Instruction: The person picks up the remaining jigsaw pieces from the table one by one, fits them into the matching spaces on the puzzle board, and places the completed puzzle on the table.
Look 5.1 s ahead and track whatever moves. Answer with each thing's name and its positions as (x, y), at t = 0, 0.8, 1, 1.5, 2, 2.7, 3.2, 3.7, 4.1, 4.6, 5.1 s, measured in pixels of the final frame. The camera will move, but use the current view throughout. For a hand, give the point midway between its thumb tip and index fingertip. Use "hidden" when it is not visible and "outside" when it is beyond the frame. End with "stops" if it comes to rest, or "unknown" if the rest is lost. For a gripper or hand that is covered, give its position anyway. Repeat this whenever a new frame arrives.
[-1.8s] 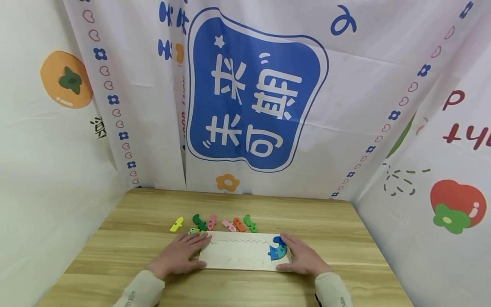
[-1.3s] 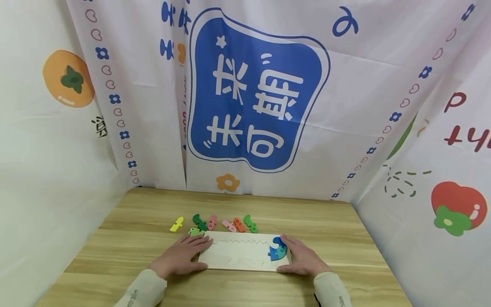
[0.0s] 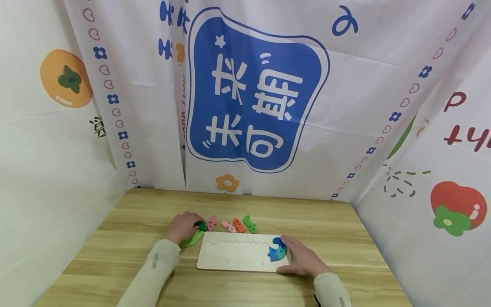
dark green puzzle piece: (201, 225) (204, 221) (208, 216) (214, 216) (222, 220) (241, 236) (256, 246) (264, 251) (266, 254) stops
left hand: (195, 224) (197, 219) (200, 217) (207, 210) (216, 214) (237, 228) (251, 238) (259, 243) (261, 247) stops

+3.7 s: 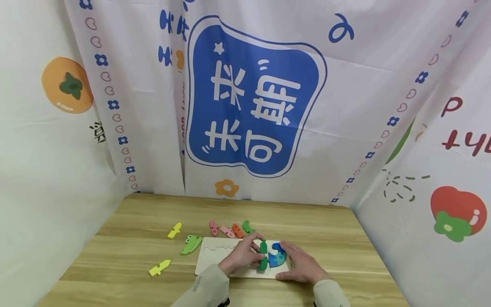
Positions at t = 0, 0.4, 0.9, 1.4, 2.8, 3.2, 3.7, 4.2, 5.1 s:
left hand: (258, 248) (260, 252) (261, 253) (261, 254) (230, 261) (229, 252) (208, 225) (206, 232) (209, 219)

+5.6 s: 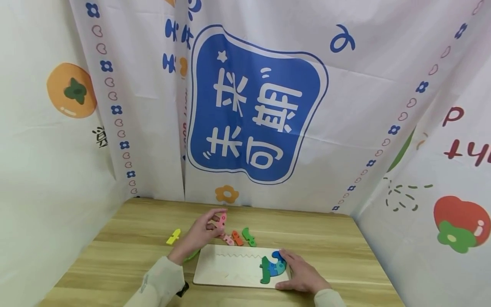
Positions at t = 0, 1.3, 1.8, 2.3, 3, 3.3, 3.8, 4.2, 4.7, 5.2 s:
dark pink puzzle piece: (222, 223) (239, 239) (252, 253) (256, 260) (260, 264) stops
left hand: (219, 220) (235, 234) (247, 248) (251, 255) (255, 259) (256, 259) (255, 260) (255, 261) (253, 260) (230, 262)

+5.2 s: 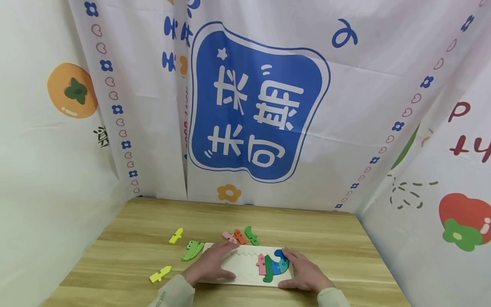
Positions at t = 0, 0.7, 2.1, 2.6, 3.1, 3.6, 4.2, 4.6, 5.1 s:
light pink puzzle piece: (229, 237) (229, 237) (226, 228) (226, 225) (234, 229) (238, 236) (246, 249) (251, 261) (255, 262)
left hand: (232, 261) (224, 238) (223, 227) (223, 222) (231, 225) (234, 231) (242, 245) (246, 254) (249, 256)

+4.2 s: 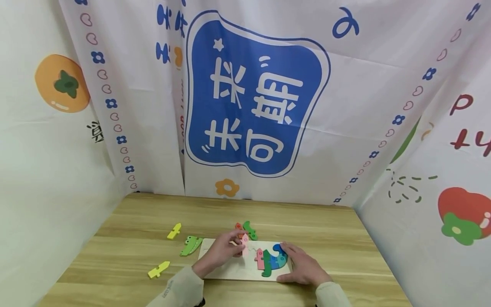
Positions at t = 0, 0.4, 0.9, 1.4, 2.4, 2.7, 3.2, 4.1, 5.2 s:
light pink puzzle piece: (245, 245) (250, 257) (253, 258) stops
orange puzzle piece: (239, 227) (239, 227) (239, 227) (239, 227) (239, 227) (239, 227) (238, 230) (238, 227) (244, 251)
left hand: (240, 240) (245, 249) (248, 252) (248, 254) (236, 235) (230, 227) (234, 229) (234, 226) (241, 252)

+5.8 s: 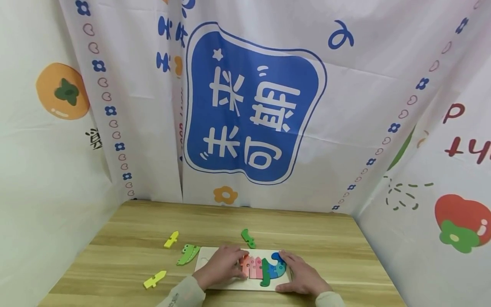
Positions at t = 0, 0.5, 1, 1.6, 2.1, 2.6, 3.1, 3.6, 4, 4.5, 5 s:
yellow puzzle piece: (171, 240) (171, 240) (171, 240) (171, 240) (171, 240) (172, 239) (177, 240) (185, 227) (194, 233) (200, 240) (203, 241)
left hand: (241, 267) (241, 267) (242, 267) (241, 266) (213, 257) (170, 240) (170, 238) (177, 227) (186, 230) (195, 237) (198, 237)

